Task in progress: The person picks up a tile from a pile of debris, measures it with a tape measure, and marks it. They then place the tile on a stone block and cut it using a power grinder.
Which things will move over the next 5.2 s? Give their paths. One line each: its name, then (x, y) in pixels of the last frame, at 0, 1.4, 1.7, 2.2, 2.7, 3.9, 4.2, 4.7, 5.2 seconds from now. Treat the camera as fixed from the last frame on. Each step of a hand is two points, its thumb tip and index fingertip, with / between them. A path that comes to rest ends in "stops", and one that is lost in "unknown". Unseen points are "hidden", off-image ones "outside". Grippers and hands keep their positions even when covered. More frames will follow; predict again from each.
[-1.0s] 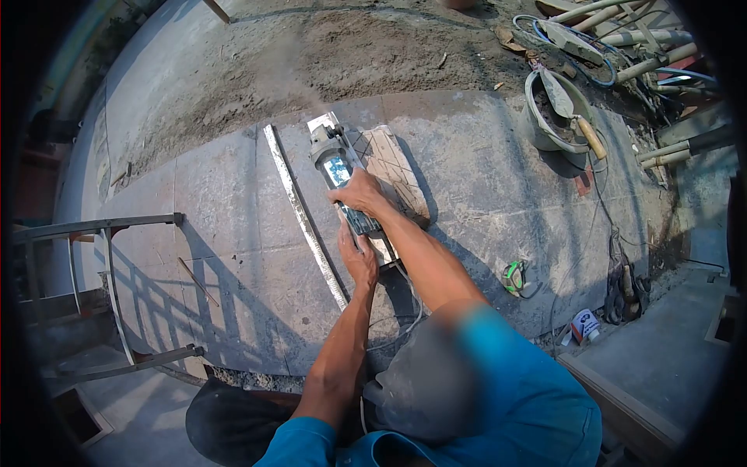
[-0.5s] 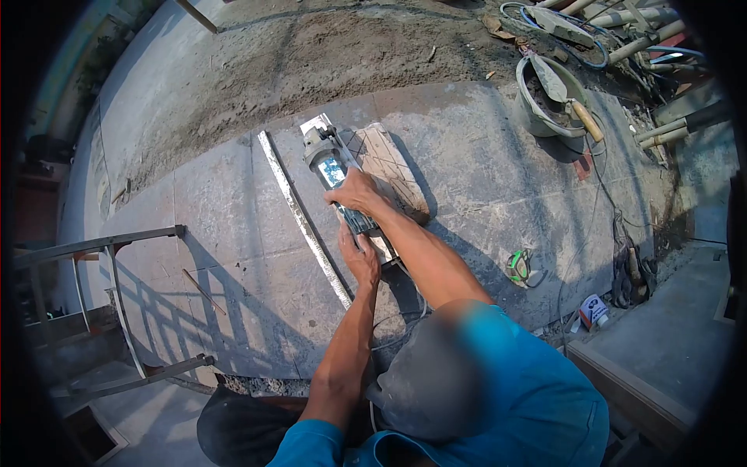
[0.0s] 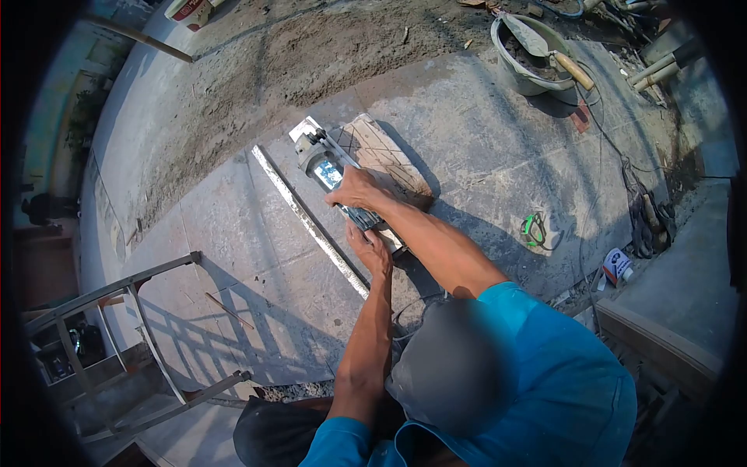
blue and grey angle grinder: (331, 177) (321, 164) (328, 171) (337, 180) (340, 185) (349, 194) (354, 199) (358, 202) (362, 208)
right hand: (333, 201)/(348, 184) (320, 187)/(333, 177) (327, 196)/(343, 180) (339, 206)/(352, 188) (341, 210)/(357, 187) (349, 218)/(366, 195) (355, 222)/(371, 201) (357, 228)/(373, 206) (362, 232)/(378, 211)

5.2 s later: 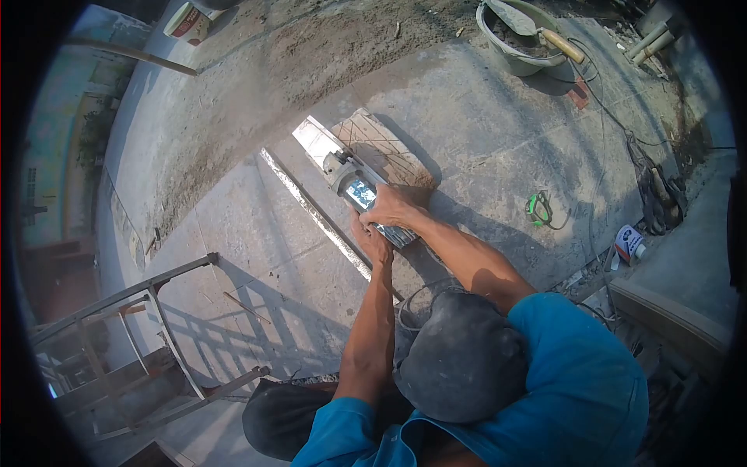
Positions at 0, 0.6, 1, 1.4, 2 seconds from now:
blue and grey angle grinder: (363, 196) (368, 201) (370, 202) (372, 204) (381, 213)
right hand: (364, 219)/(380, 199) (371, 223)/(384, 203) (371, 225)/(386, 205) (371, 226)/(387, 208) (383, 237)/(397, 214)

